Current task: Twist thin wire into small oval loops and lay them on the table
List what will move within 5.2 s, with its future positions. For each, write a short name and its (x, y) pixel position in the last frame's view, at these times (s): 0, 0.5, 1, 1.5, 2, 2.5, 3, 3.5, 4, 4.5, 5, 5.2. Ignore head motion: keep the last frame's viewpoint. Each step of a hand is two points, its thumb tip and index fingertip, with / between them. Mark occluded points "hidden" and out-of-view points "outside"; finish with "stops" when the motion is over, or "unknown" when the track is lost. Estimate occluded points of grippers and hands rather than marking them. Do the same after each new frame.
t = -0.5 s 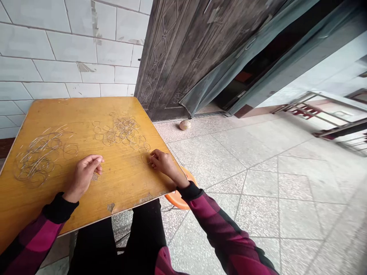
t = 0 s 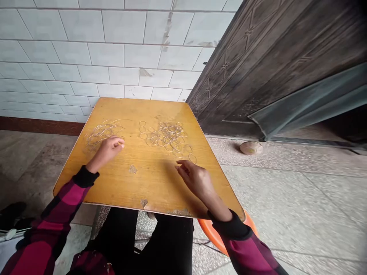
thin wire strand: hidden hidden (110, 135) (140, 148) (149, 155) (145, 157) (145, 154) (144, 156) (144, 157) (144, 158) (146, 155) (145, 152)
left hand: (121, 145)/(124, 145) (118, 147)/(119, 148) (107, 137)/(108, 138) (137, 142)/(135, 144) (141, 160)/(144, 165) (142, 154)/(141, 152) (143, 152)/(143, 154) (143, 154)/(143, 157) (143, 154)/(142, 158) (143, 155)/(142, 159) (143, 154)/(142, 158) (142, 153)/(141, 151)
right hand: (178, 166)/(176, 164) (144, 157)/(141, 159) (144, 158)/(143, 160) (147, 154)/(144, 151) (153, 149)/(152, 152) (151, 151)/(151, 153) (148, 153)/(146, 155) (146, 155)/(145, 158) (144, 157)/(144, 159) (146, 156)/(147, 159) (149, 152)/(147, 154) (151, 150)/(149, 151)

